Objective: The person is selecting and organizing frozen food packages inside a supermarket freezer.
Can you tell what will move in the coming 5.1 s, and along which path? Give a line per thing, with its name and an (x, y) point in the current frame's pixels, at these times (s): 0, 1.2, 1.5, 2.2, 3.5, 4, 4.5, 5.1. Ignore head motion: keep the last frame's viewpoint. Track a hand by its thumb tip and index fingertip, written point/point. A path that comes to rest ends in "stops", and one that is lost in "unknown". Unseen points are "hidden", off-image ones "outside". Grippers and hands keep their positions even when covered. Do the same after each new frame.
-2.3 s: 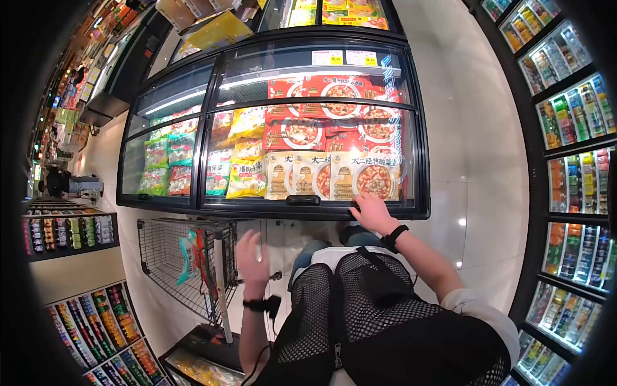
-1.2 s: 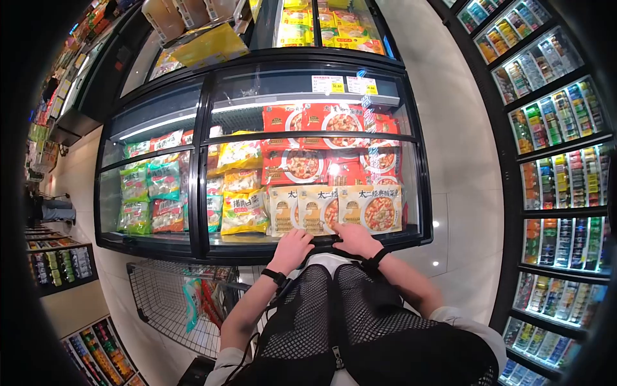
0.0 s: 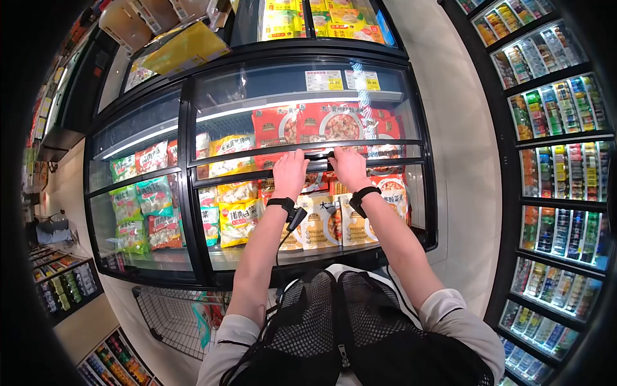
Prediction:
red fish soup package: (278, 128) (279, 134) (280, 142) (289, 152) (300, 148) (299, 152) (300, 149) (288, 152)
left hand: (308, 162)/(300, 162) (269, 153)/(262, 143) (269, 173)/(270, 164) (266, 176)/(261, 157) (304, 157)/(295, 139) (295, 161)/(288, 144) (295, 160)/(290, 142) (291, 193)/(286, 176)
right hand: (332, 159)/(340, 157) (347, 146)/(346, 131) (350, 153)/(347, 144) (337, 171)/(338, 153) (342, 146)/(353, 130) (334, 126)/(343, 113) (334, 126)/(343, 112) (389, 244)/(393, 229)

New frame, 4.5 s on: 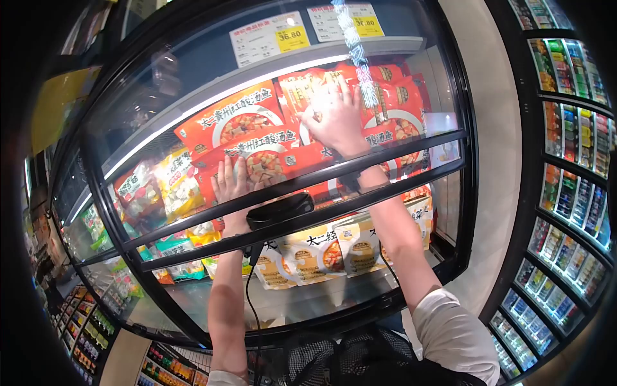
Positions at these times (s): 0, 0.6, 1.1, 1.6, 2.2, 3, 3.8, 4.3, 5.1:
wire shopping cart: (193, 357) (193, 357) (193, 357) (193, 357) (231, 364) (226, 355) (227, 353) stops
teal dumpling bag: hidden (219, 354) (219, 354) (219, 354) (219, 356) (212, 342) stops
red fish soup package: (256, 166) (233, 193) (233, 193) hidden hidden hidden hidden hidden hidden
red fish soup package: (323, 106) (315, 138) (315, 138) hidden hidden hidden hidden hidden hidden
left hand: (257, 180)/(239, 157) (259, 241)/(245, 220) outside outside (233, 370)/(224, 368) (220, 359)/(216, 356) (225, 357)/(224, 354) (222, 359)/(222, 357) (226, 362)/(226, 359)
right hand: (305, 115)/(318, 85) (406, 300)/(413, 277) (400, 309)/(398, 292) (359, 343)/(346, 330) outside outside/(263, 382) outside outside outside

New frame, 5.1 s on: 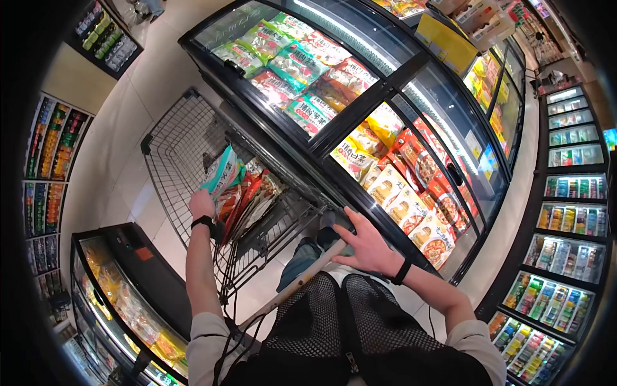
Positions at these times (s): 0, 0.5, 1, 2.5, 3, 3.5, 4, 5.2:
sliding glass freezer lid with black handle: (280, 69) (280, 69) (280, 69) (280, 69) (280, 69) (271, 52) (273, 47) (320, 18)
wire shopping cart: (227, 193) (223, 182) (205, 185) (168, 144) (158, 128) stops
teal dumpling bag: (222, 174) (227, 178) (210, 179) (172, 136) (171, 132) (162, 132) (155, 124) (182, 4)
left hand: (206, 196)/(205, 195) (226, 201)/(223, 197) (209, 199)/(207, 193) (167, 163)/(165, 155) (168, 157)/(162, 148) (160, 152)/(158, 144) (147, 139)/(147, 136) (114, 11)/(108, 40)
right hand: (335, 258)/(338, 227) (332, 249)/(339, 226) (305, 232)/(310, 207) (215, 166)/(221, 151) (210, 130)/(213, 126) (229, 69)/(237, 63) (232, 71)/(237, 65) (229, 55)/(222, 49)

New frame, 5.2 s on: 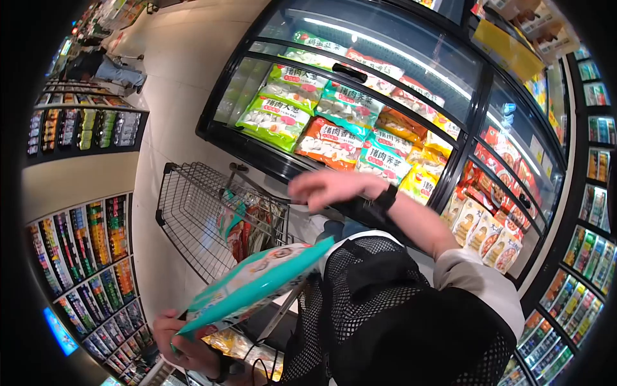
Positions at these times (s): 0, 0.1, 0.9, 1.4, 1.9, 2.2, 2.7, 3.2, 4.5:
wire shopping cart: (222, 217) (222, 217) (222, 217) (222, 217) (222, 217) (222, 217) (222, 217) (222, 217) (229, 232)
teal dumpling bag: (255, 282) (270, 280) (299, 216) (306, 222) (329, 190) (370, 172) (376, 168) (385, 172) (381, 166)
left hand: (169, 340)/(184, 328) (172, 326)/(190, 315) (275, 260)/(262, 238) (284, 255)/(275, 239) (298, 227)/(298, 206) (331, 200)/(332, 189) (315, 200)/(316, 191) (267, 283)/(255, 275) (287, 300)/(288, 302)
right hand: (311, 204)/(290, 185) (323, 249)/(292, 236) (360, 206)/(335, 206) (365, 208)/(340, 198) (373, 191)/(354, 185) (403, 186)/(389, 179) (388, 173)/(385, 173) (398, 184)/(407, 168) (413, 116)/(406, 118)

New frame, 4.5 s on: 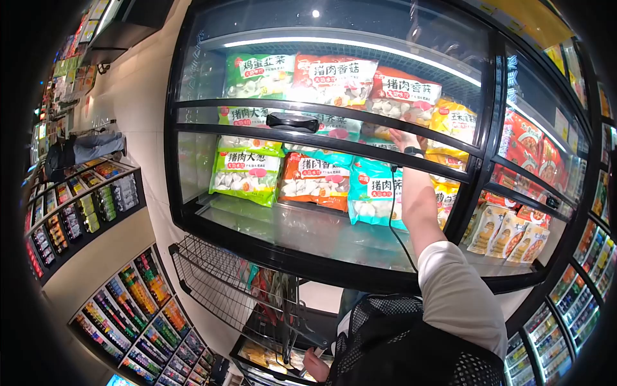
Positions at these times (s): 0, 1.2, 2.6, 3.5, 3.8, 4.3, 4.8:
wire shopping cart: (246, 294) (248, 296) (237, 333) (245, 315) (246, 310) stops
teal dumpling bag: (253, 277) (253, 277) (253, 277) (253, 277) (249, 273) (239, 285) (211, 351)
orange-red dumpling bag: (390, 133) (389, 135) (387, 151) stops
left hand: (310, 353)/(313, 350) (314, 352)/(319, 351) (288, 353)/(289, 347) (267, 287)/(266, 286) (267, 284)/(268, 283) (244, 289)/(247, 285) (214, 342)/(211, 335)
right hand: (403, 115)/(395, 119) (393, 154)/(401, 142) (291, 344)/(276, 334) (317, 341)/(313, 329) (317, 339)/(313, 327) (317, 338)/(313, 326) (309, 345)/(307, 331)

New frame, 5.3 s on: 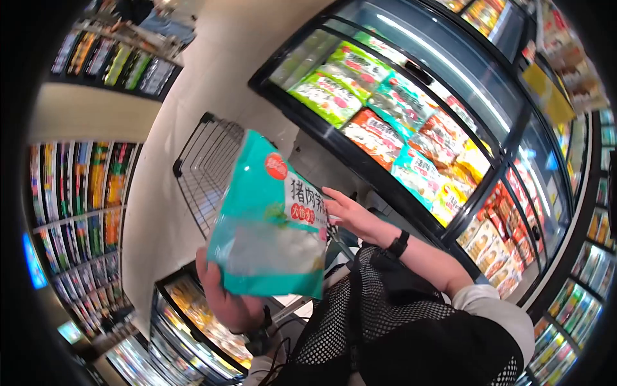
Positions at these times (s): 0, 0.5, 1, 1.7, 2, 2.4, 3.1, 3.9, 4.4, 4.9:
wire shopping cart: (212, 164) (212, 164) (212, 164) (212, 164) (212, 164) (212, 164) (212, 164) (212, 164) (189, 254) (188, 237)
teal dumpling bag: (272, 222) (387, 191) (381, 186) (418, 168) (429, 159) (426, 176) (423, 177) (413, 176) (413, 176) hidden
left hand: (207, 267)/(214, 247) (237, 265)/(226, 233) (291, 217)/(294, 207) (388, 164)/(384, 160) (397, 157)/(390, 157) (406, 175)/(400, 172) (319, 223)/(317, 215) (296, 280)/(294, 276) (244, 239)/(242, 236) (260, 217)/(256, 210)
right hand: (329, 204)/(319, 197) (426, 197)/(383, 173) (404, 188)/(388, 178) (425, 166)/(421, 167) (439, 156)/(437, 156) (439, 174)/(446, 181) (408, 191)/(417, 192) (406, 164)/(409, 161) (334, 263)/(329, 235) (330, 257)/(333, 228)

